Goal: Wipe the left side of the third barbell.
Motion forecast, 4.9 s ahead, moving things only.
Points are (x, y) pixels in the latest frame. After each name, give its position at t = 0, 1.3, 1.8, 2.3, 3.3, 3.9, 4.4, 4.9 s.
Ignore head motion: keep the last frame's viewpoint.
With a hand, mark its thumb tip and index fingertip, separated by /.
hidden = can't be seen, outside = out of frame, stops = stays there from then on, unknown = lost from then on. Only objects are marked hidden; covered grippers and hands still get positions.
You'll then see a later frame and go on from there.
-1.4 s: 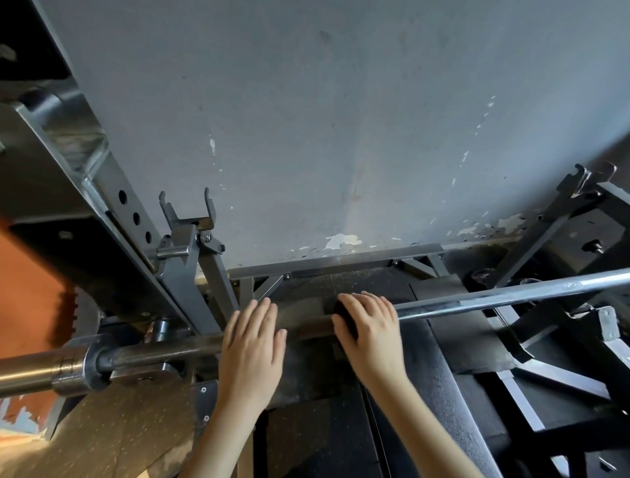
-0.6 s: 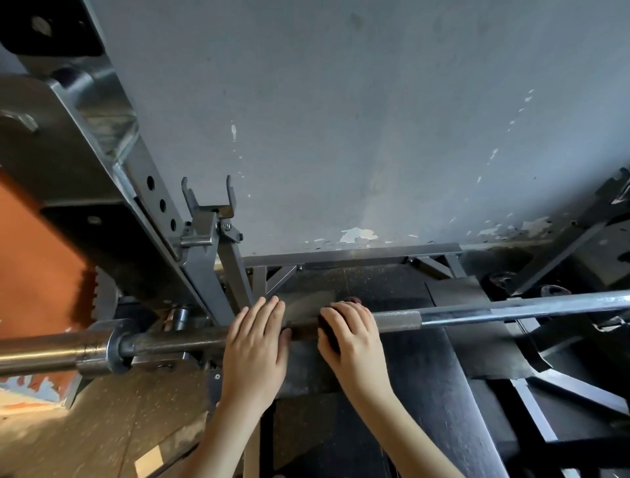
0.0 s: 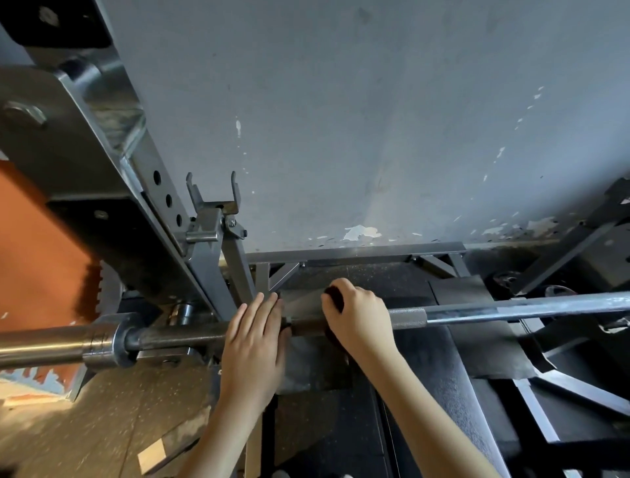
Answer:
dark reddish-brown cloth: (336, 301) (303, 328) (339, 324) (334, 325) (376, 319) (382, 318) (417, 316) (458, 311)
left hand: (283, 325)/(276, 307) (266, 342)/(270, 308) (274, 332)/(269, 308) (274, 338)/(266, 307) (295, 318)/(284, 310) (327, 326)/(314, 306) (369, 322)/(353, 308) (379, 327)/(360, 312)
right hand: (327, 292)/(332, 288) (302, 339)/(301, 318) (337, 334)/(340, 309) (333, 329)/(337, 309) (379, 323)/(379, 308) (381, 324)/(381, 310) (419, 323)/(416, 307) (458, 307)/(455, 301)

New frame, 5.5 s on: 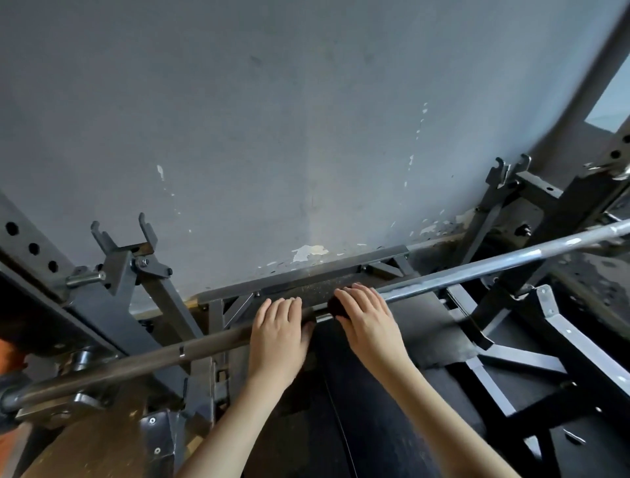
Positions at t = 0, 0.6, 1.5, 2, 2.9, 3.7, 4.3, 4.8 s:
dark reddish-brown cloth: (339, 307) (356, 298) (363, 300) (385, 294) (377, 296) (394, 290) (405, 281) (393, 283)
left hand: (306, 330)/(294, 309) (328, 307)/(321, 281) (328, 314)/(321, 292) (326, 313)/(316, 301) (328, 309)/(316, 306) (358, 298)/(342, 298) (356, 303)/(340, 298) (352, 321)/(338, 304)
right hand: (341, 315)/(342, 293) (352, 309)/(354, 290) (364, 313)/(366, 288) (388, 298)/(389, 280) (376, 309)/(379, 286) (391, 302)/(393, 279) (404, 280)/(406, 270) (389, 286)/(391, 274)

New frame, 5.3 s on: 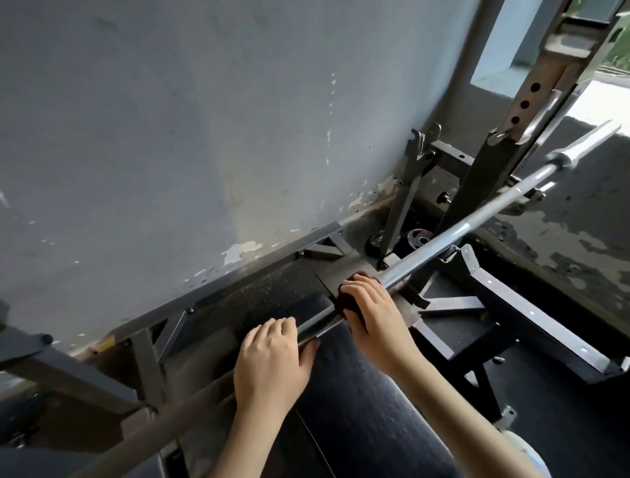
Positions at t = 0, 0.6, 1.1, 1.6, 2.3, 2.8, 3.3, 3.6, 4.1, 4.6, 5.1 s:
dark reddish-brown cloth: (348, 302) (378, 282) (372, 287) (373, 288) (394, 281) (402, 275) (424, 260) (402, 279) (409, 272) (425, 265) (453, 241)
left hand: (312, 341)/(287, 332) (304, 312)/(281, 320) (317, 314)/(293, 318) (328, 304)/(301, 309) (340, 304)/(312, 313) (352, 290)/(306, 302) (360, 295)/(325, 291) (361, 289)/(323, 293) (361, 294)/(323, 302) (359, 296)/(326, 297) (418, 266)/(397, 259)
right hand: (346, 309)/(341, 291) (386, 286)/(380, 273) (382, 296)/(368, 284) (386, 296)/(375, 279) (406, 281)/(390, 273) (415, 278)/(401, 264) (435, 268)/(425, 252) (413, 279)/(401, 269) (423, 280)/(410, 263) (435, 272)/(423, 256) (463, 246)/(452, 231)

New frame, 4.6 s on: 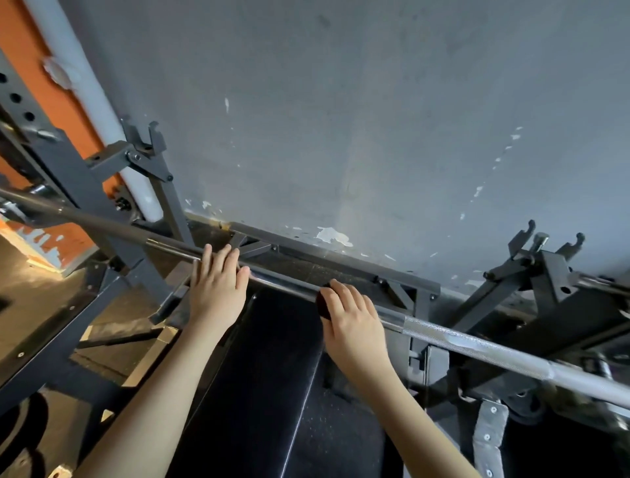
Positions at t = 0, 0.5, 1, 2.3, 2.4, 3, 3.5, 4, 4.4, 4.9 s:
dark reddish-brown cloth: (324, 305) (382, 320) (367, 315) (287, 291) (273, 287) (265, 286) (252, 281) (248, 281) (240, 278) (218, 274)
left hand: (241, 262)/(233, 248) (315, 297)/(314, 280) (314, 295)/(315, 274) (227, 256)/(227, 247) (228, 257)/(228, 246) (217, 256)/(219, 243) (201, 252)/(203, 237) (199, 253)/(203, 238) (162, 239)/(160, 222) (157, 239)/(158, 224)
right hand: (330, 321)/(330, 296) (389, 336)/(389, 311) (363, 325)/(375, 305) (279, 304)/(292, 277) (263, 294)/(277, 275) (265, 304)/(270, 274) (257, 298)/(259, 267) (249, 299)/(254, 267) (243, 298)/(246, 264) (219, 292)/(221, 258)

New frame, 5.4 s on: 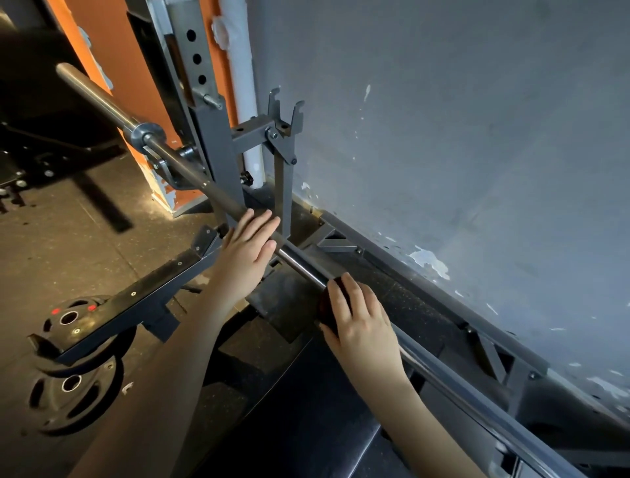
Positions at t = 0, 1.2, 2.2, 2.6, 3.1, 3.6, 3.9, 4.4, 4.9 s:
dark reddish-brown cloth: (329, 306) (302, 284) (369, 336) (370, 334) (404, 359) (436, 385) (407, 362) (464, 408) (514, 449)
left hand: (269, 237)/(275, 216) (279, 241)/(279, 216) (322, 276)/(307, 243) (322, 276)/(307, 244) (353, 304)/(346, 270) (351, 304)/(345, 274) (366, 318)/(357, 281) (424, 368)/(411, 318) (433, 372)/(412, 318)
right hand: (326, 329)/(339, 286) (308, 307)/(321, 268) (368, 365)/(381, 316) (369, 362)/(386, 319) (400, 382)/(423, 343) (433, 414)/(455, 371) (402, 391)/(425, 350) (461, 439)/(485, 396) (505, 477)/(539, 436)

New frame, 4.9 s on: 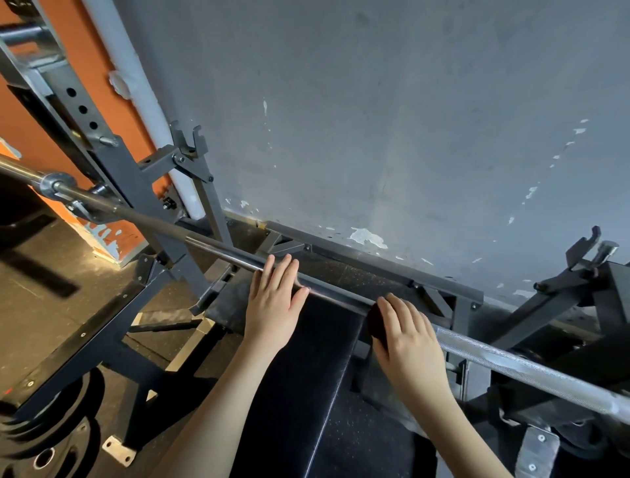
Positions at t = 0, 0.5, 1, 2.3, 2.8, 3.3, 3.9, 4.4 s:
dark reddish-brown cloth: (377, 321) (407, 332) (407, 325) (444, 342) (476, 341) (458, 344) (481, 342) (503, 363)
left hand: (305, 285)/(295, 258) (339, 295)/(331, 276) (375, 309)/(367, 295) (379, 316)/(367, 304) (379, 315)/(367, 304) (381, 316)/(370, 299) (432, 338)/(430, 321) (432, 337)/(430, 319)
right hand: (377, 343)/(387, 305) (410, 354)/(419, 318) (404, 336)/(414, 316) (447, 336)/(449, 333) (480, 342)/(481, 338) (460, 345)/(460, 336) (481, 339)/(486, 336) (506, 358)/(503, 344)

